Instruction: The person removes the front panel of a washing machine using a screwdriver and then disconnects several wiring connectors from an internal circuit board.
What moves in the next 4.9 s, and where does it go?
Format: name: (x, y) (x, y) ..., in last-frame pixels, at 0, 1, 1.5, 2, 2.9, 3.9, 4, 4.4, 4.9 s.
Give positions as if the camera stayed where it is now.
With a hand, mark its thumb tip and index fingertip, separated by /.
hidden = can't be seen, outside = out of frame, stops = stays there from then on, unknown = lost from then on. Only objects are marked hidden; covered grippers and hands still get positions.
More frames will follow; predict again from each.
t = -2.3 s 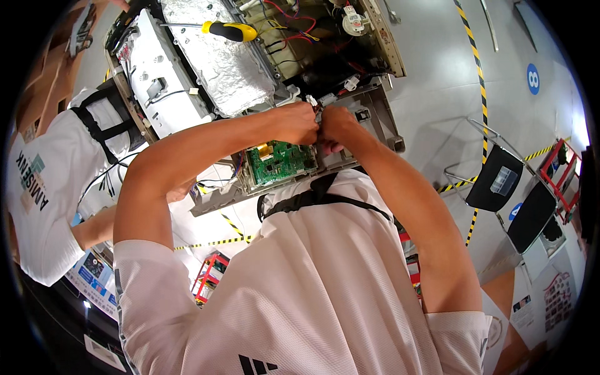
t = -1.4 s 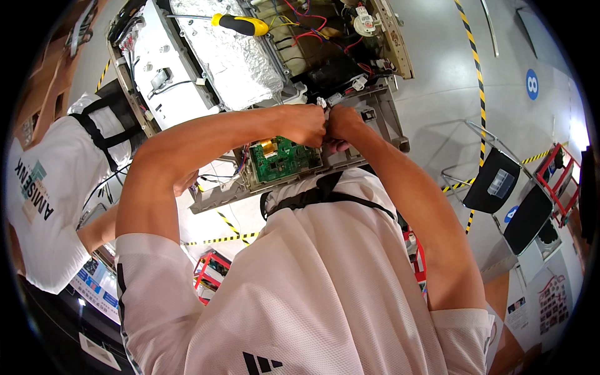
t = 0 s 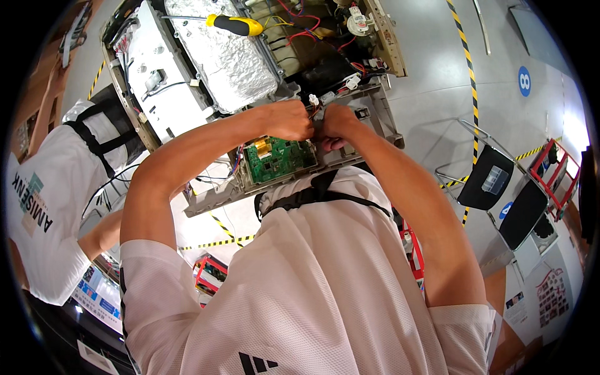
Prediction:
left hand: (300, 134)/(298, 129) (303, 135)/(299, 130) (304, 137)/(300, 133) (302, 127)/(301, 124) (300, 120)/(306, 106) (281, 187)/(285, 175) (282, 187)/(284, 177) (287, 183)/(285, 178) (285, 182)/(284, 178)
right hand: (319, 137)/(326, 141) (328, 130)/(326, 134) (327, 129)/(328, 133) (322, 130)/(327, 135) (311, 132)/(317, 124) (324, 101)/(319, 104) (322, 102)/(317, 105) (317, 134)/(320, 132) (323, 110)/(320, 112)

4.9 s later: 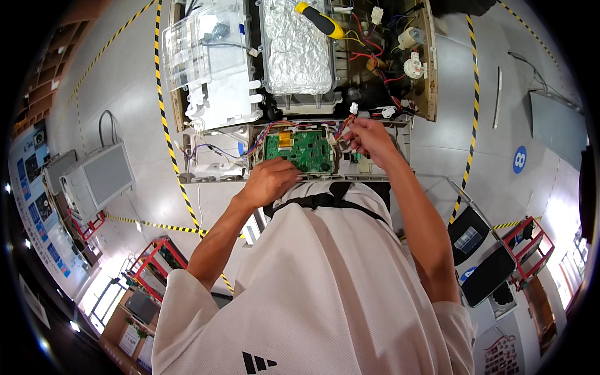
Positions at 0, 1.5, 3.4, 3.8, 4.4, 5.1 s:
multicolored wire harness with white connectors: (346, 125) (348, 137) stops
right hand: (351, 127)/(347, 128) (347, 146)/(346, 139) (347, 155)/(346, 149) (347, 154)/(346, 150) (349, 154)/(346, 150) (355, 152)/(347, 150)

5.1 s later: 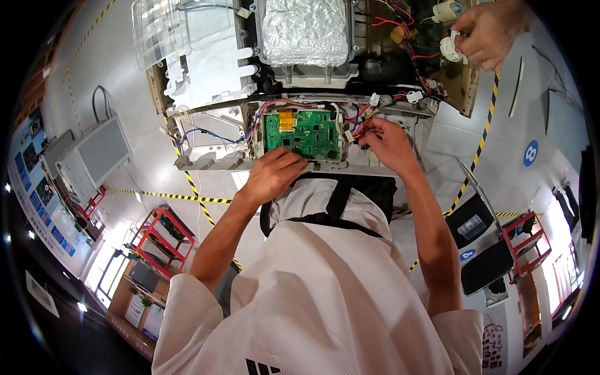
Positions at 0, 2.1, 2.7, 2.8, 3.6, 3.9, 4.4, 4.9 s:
left hand: (299, 172)/(303, 164) (300, 172)/(303, 164) (300, 172)/(304, 163) (301, 172)/(304, 163) (298, 171)/(305, 163) (301, 172)/(305, 163) (301, 168)/(305, 162) (345, 136)/(345, 118)
right hand: (369, 135)/(360, 132) (359, 140)/(358, 133) (363, 132)/(356, 129) (364, 130)/(356, 127) (349, 123)/(349, 124) (355, 126)/(353, 128) (358, 122)/(357, 126) (363, 118)/(361, 119)

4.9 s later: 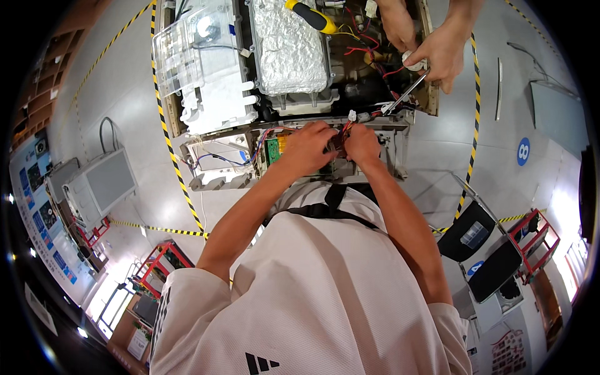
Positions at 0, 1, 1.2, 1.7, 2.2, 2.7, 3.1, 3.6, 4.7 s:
left hand: (334, 153)/(333, 137) (326, 129)/(323, 123) (328, 126)/(323, 122) (325, 132)/(327, 117) (322, 133)/(325, 120) (327, 141)/(329, 129) (320, 125)/(322, 120) (320, 145)/(325, 138) (320, 148)/(322, 132)
right hand: (350, 138)/(349, 139) (346, 140)/(345, 139) (344, 139)/(344, 139) (344, 141)/(346, 139) (342, 140)/(346, 138) (343, 141)/(344, 142) (341, 140)/(348, 136) (362, 128)/(366, 114) (370, 151)/(372, 137)

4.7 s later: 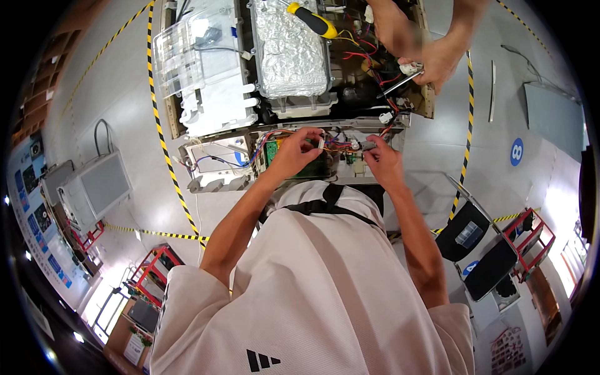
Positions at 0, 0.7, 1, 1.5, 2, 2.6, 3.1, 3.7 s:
left hand: (318, 151)/(320, 135) (326, 163)/(329, 151) (322, 146)/(324, 140) (320, 137)/(324, 127) (325, 155)/(329, 144) (327, 160)/(332, 150) (316, 158)/(317, 142) (305, 150)/(303, 132)
right hand: (367, 154)/(369, 139) (358, 147)/(370, 134) (362, 149)/(368, 140) (354, 148)/(362, 128) (352, 150)/(353, 140) (357, 155)/(358, 149) (353, 144)/(354, 139) (351, 155)/(347, 142)

